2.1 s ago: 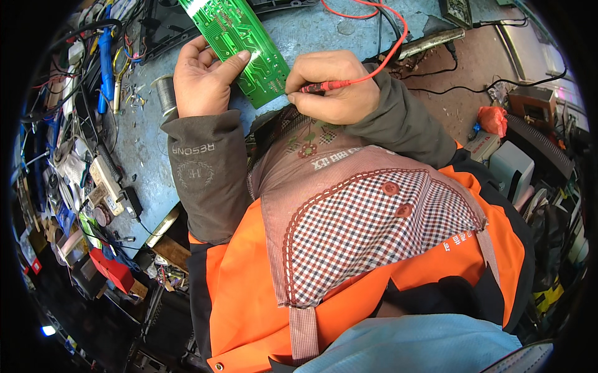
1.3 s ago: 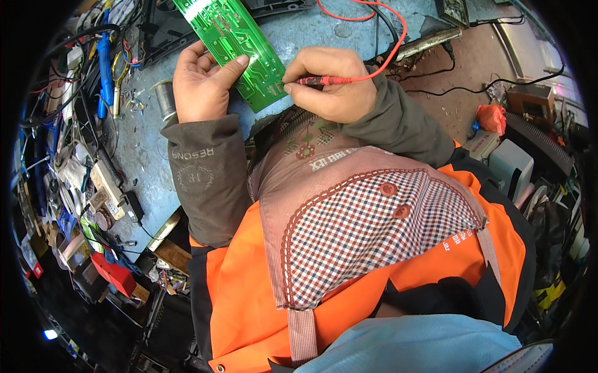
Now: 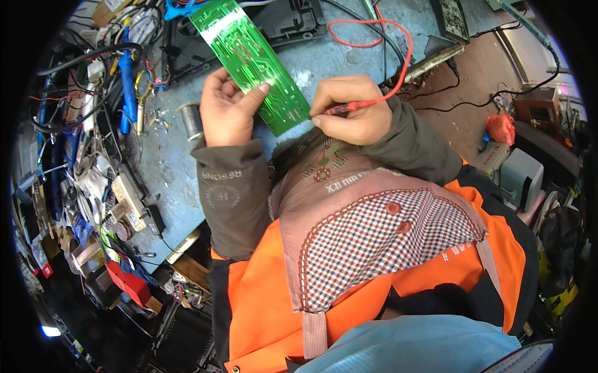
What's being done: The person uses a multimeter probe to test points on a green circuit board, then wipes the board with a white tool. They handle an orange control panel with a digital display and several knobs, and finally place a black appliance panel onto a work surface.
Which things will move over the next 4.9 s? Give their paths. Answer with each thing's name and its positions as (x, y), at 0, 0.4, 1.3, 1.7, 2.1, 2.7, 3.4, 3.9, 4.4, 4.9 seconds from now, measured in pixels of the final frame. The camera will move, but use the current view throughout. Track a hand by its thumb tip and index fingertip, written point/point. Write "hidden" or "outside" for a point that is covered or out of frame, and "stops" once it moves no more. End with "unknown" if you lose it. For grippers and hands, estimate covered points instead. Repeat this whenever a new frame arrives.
red multimeter probe: (342, 109) (391, 44) (356, 25) (281, 24) (274, 35) stops
left hand: (265, 84)/(239, 65) (262, 85)/(238, 67) (242, 69)/(237, 70) (258, 57)/(256, 50) stops
right hand: (322, 120)/(324, 120) (352, 45)/(351, 42) (323, 35)/(319, 28) (252, 41)/(249, 36) (250, 50)/(250, 42) stops

